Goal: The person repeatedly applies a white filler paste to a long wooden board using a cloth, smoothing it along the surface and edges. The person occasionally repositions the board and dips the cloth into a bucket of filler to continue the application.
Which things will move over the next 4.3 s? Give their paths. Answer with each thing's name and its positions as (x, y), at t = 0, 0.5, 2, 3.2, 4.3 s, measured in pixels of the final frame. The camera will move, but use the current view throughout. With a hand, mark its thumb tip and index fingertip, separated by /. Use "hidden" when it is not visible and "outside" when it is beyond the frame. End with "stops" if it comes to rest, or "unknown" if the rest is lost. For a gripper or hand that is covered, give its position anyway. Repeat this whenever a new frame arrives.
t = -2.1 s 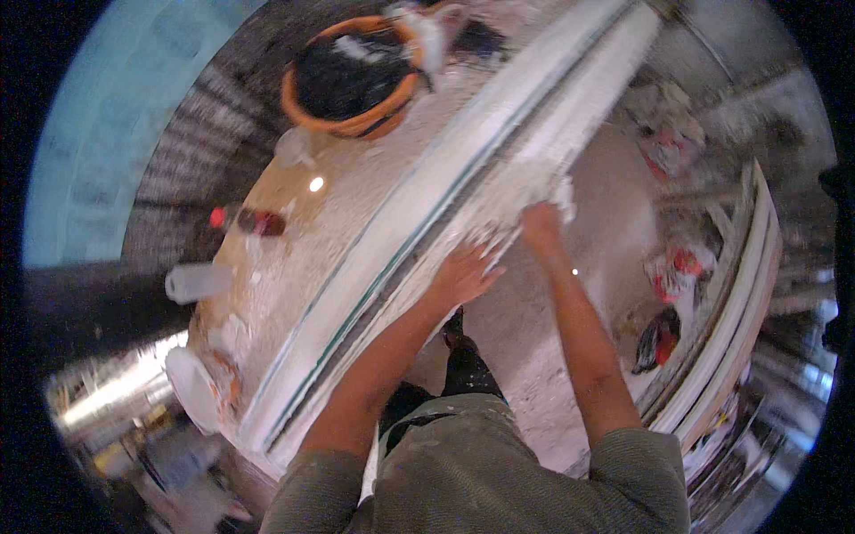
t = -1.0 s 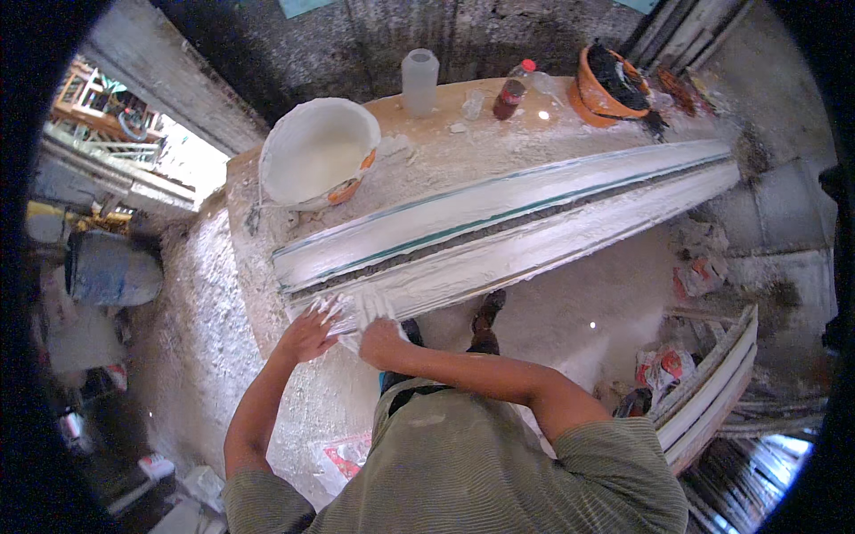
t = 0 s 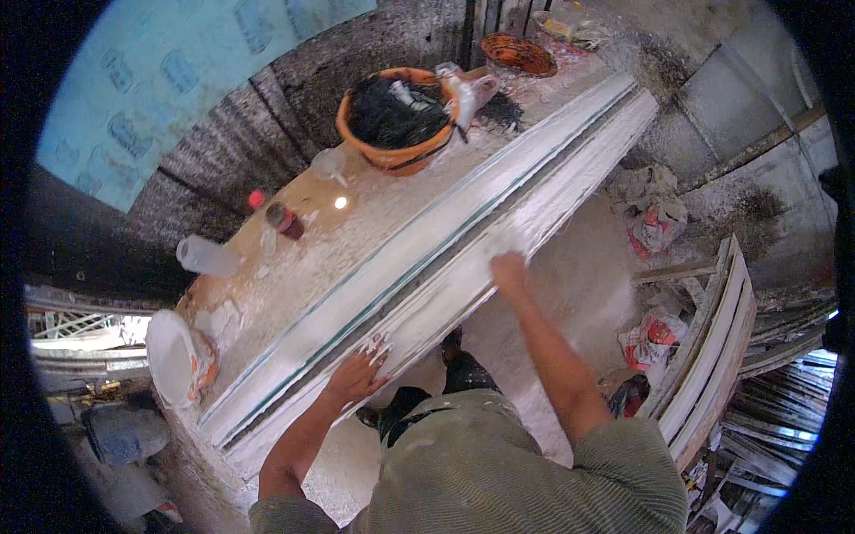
white plaster-soaked cloth: (505, 244) (542, 203) (496, 275) (465, 206) (554, 187)
left hand: (390, 378)/(385, 350) (514, 268)/(503, 246) (278, 393)/(266, 368) (325, 365)/(320, 331) (457, 311)/(437, 289)
right hand: (491, 268)/(496, 270) (528, 222)/(532, 224) (478, 298)/(482, 279) (445, 229)/(455, 229) (548, 200)/(550, 183)

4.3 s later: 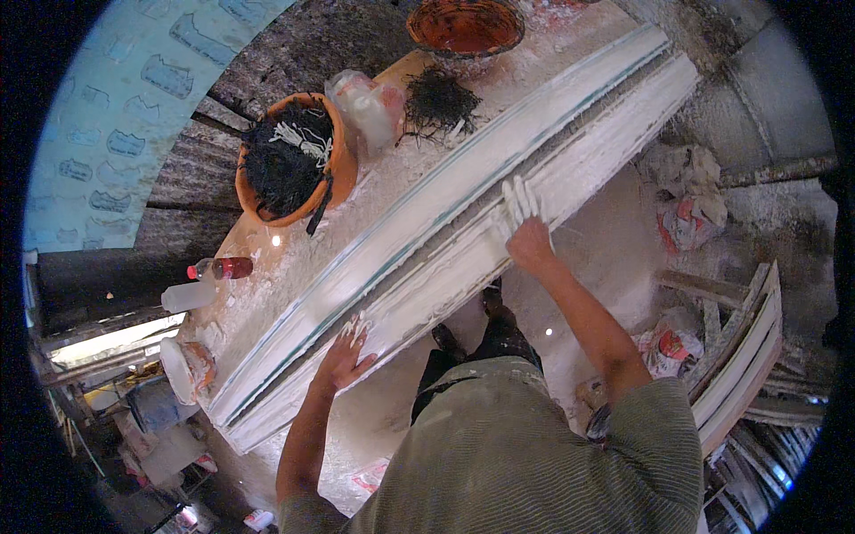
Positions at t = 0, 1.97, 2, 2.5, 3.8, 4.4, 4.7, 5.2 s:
white plaster-soaked cloth: (518, 204) (641, 138) (644, 137) (627, 156) hidden (625, 128) (612, 155) (672, 87)
left hand: (376, 357)/(365, 328) (604, 171)/(600, 152) (600, 172)/(595, 153) (613, 182)/(608, 169) (654, 118)/(651, 102) (610, 158)/(599, 144) (586, 182)/(566, 164) (624, 169)/(613, 159)
right hand: (506, 224)/(515, 198) (623, 149)/(626, 152) (624, 151)/(627, 154) (614, 161)/(619, 159) (578, 129)/(567, 120) (630, 152)/(630, 146) (613, 174)/(600, 148) (669, 106)/(669, 100)

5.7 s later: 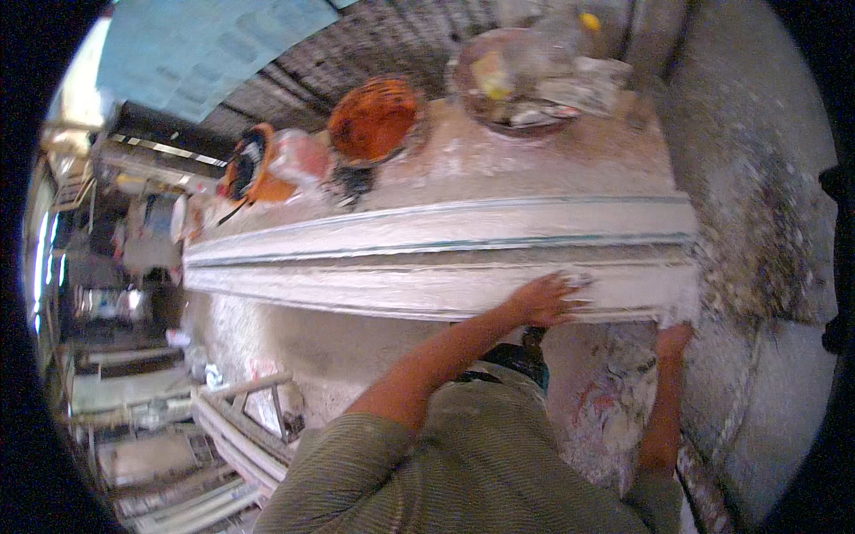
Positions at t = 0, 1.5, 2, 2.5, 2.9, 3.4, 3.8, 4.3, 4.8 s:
white plaster-soaked cloth: (676, 314) (344, 278) (459, 281) (561, 279) (430, 291) (421, 283) (374, 289) (579, 282) (422, 289)
left hand: (567, 319)/(584, 303) (298, 302)/(308, 284) (346, 307)/(363, 287) (443, 330)/(465, 306) (345, 323)/(361, 303) (322, 302)/(335, 281) (348, 301)/(363, 283) (450, 320)/(471, 296) (349, 321)/(368, 304)
right hand: (661, 322)/(670, 314) (332, 309)/(340, 308) (438, 296)/(450, 299) (539, 288)/(544, 296) (415, 303)/(426, 308) (406, 290)/(418, 293) (359, 295)/(376, 288) (552, 290)/(558, 290) (399, 304)/(413, 309)

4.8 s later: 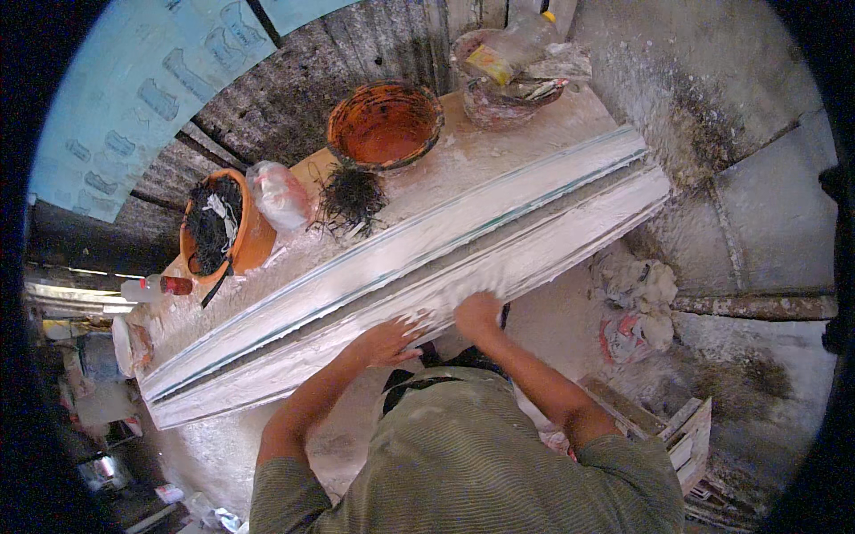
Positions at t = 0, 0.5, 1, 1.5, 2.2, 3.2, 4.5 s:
white plaster-soaked cloth: (474, 284) (488, 274) (519, 243) (619, 203) (643, 188) (581, 210) (590, 165)
left hand: (421, 353)/(429, 326) (364, 360)/(363, 332) (440, 322)/(445, 294) (560, 259)/(557, 237) (615, 248)/(614, 229) (510, 280)/(505, 253) (543, 242)/(515, 227)
right hand: (460, 310)/(471, 310) (467, 305)/(484, 296) (503, 267)/(510, 266) (608, 220)/(609, 222) (633, 200)/(635, 203) (565, 223)/(572, 223) (576, 178)/(578, 173)

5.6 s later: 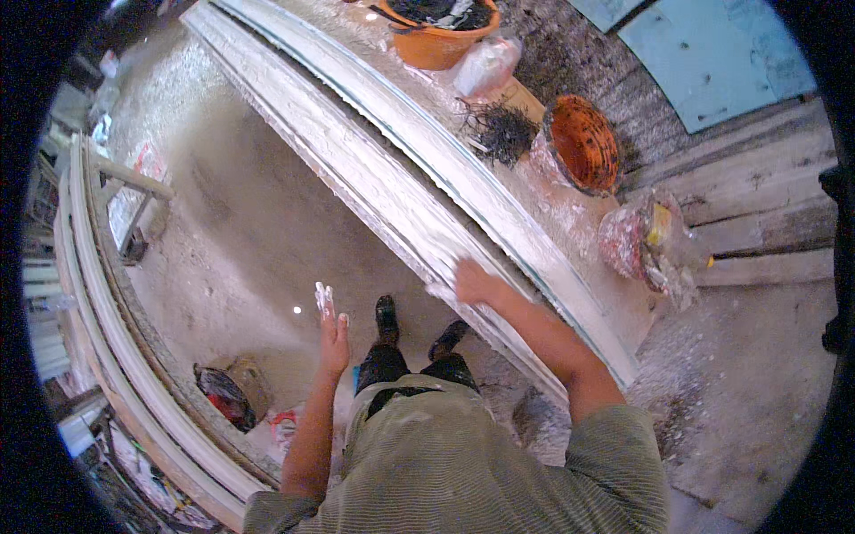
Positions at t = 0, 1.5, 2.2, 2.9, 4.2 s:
white plaster-soaked cloth: (445, 270) (595, 417) (580, 380) (578, 392) (570, 409)
left hand: (343, 316)/(328, 295) (489, 349)/(477, 322) (474, 381)/(455, 357) (494, 375)/(498, 349) (568, 405)/(577, 402)
right hand: (430, 296)/(450, 275) (590, 440)/(592, 430) (567, 400)/(569, 382) (567, 396)/(575, 379) (560, 404)/(556, 405)

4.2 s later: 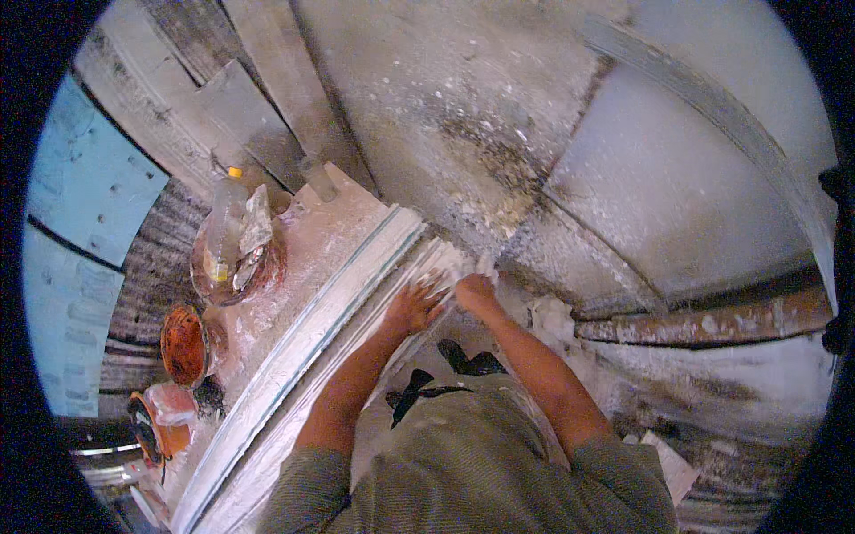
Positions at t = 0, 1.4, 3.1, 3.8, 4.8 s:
white plaster-soaked cloth: (477, 270) (277, 454) outside (201, 525) (200, 514)
left hand: (443, 309)/(446, 289) (423, 533)/(426, 532) outside outside outside
right hand: (465, 289)/(469, 289) (301, 452)/(299, 445) outside (214, 533)/(213, 531) (201, 519)/(199, 510)

